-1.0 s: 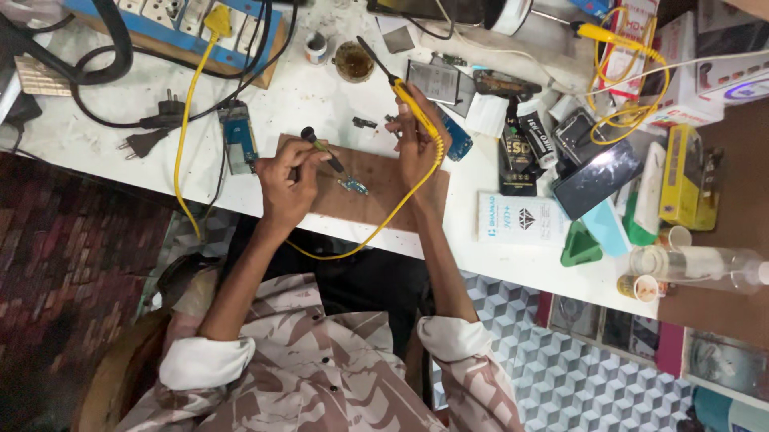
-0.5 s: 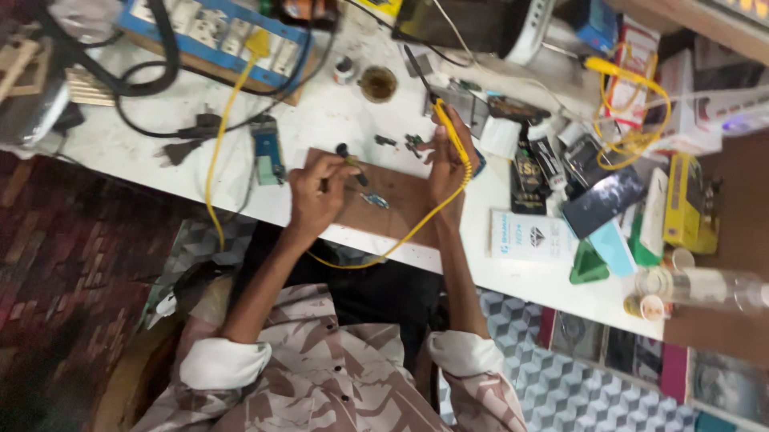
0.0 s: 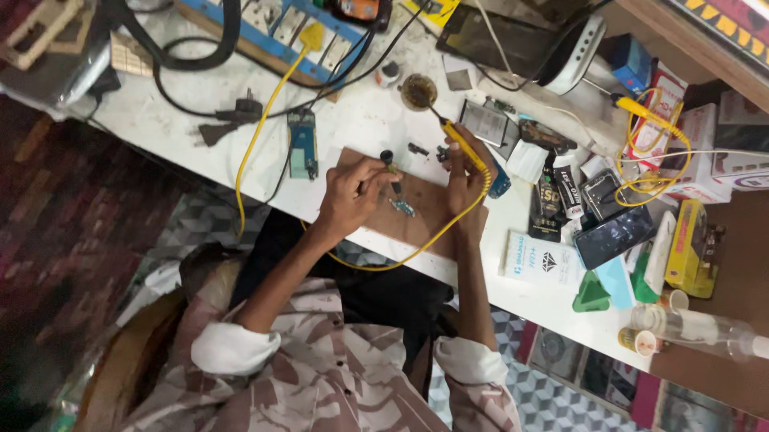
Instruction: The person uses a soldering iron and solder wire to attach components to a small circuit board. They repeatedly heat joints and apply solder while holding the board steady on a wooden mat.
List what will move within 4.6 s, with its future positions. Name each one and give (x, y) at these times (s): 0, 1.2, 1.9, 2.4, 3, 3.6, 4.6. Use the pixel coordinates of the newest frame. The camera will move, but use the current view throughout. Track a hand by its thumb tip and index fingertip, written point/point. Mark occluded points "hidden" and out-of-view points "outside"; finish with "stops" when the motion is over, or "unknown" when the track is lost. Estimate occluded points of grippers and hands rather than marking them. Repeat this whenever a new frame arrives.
yellow soldering iron: (457, 137) (508, 214) (502, 220) (502, 219) (504, 216) stops
black and green screwdriver: (392, 172) (388, 165) (385, 161) (395, 165) (382, 159) (398, 178) (397, 172)
small blue circuit board: (402, 206) (401, 194) (395, 187) (401, 188) (398, 184) (408, 202) (408, 202)
left hand: (385, 173)/(385, 168) (383, 168)/(381, 168) (374, 161)/(378, 158) (379, 166)/(386, 163) (374, 163)/(379, 158) (396, 178)/(394, 177) (394, 172)/(395, 165)
right hand: (460, 141)/(459, 121) (549, 233)/(523, 218) (538, 235)/(513, 217) (529, 223)/(506, 219) (536, 225)/(508, 216) (539, 224)/(512, 211) (541, 224)/(510, 209)

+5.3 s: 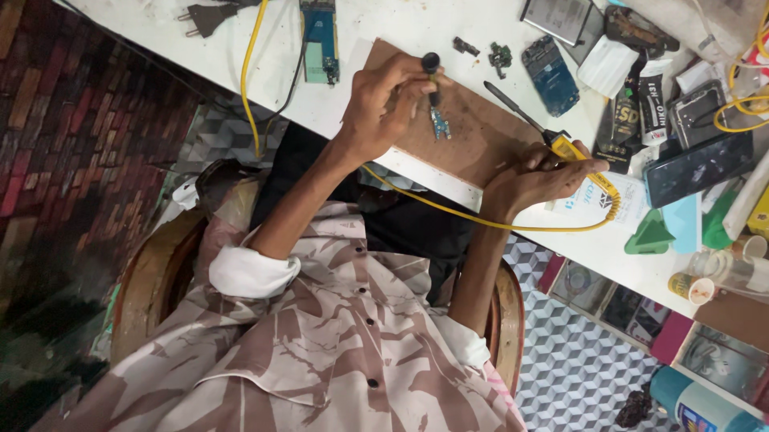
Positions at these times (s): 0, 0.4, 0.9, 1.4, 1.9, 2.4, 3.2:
yellow soldering iron: (565, 149) (558, 160) (544, 168) (547, 164) (544, 164) (543, 148) (509, 137)
right hand: (604, 169)/(565, 146) (598, 168)/(566, 157) (589, 171)/(561, 171) (590, 169)/(559, 168) (599, 164)/(560, 167) (575, 127)/(543, 144) (506, 129)/(518, 114)

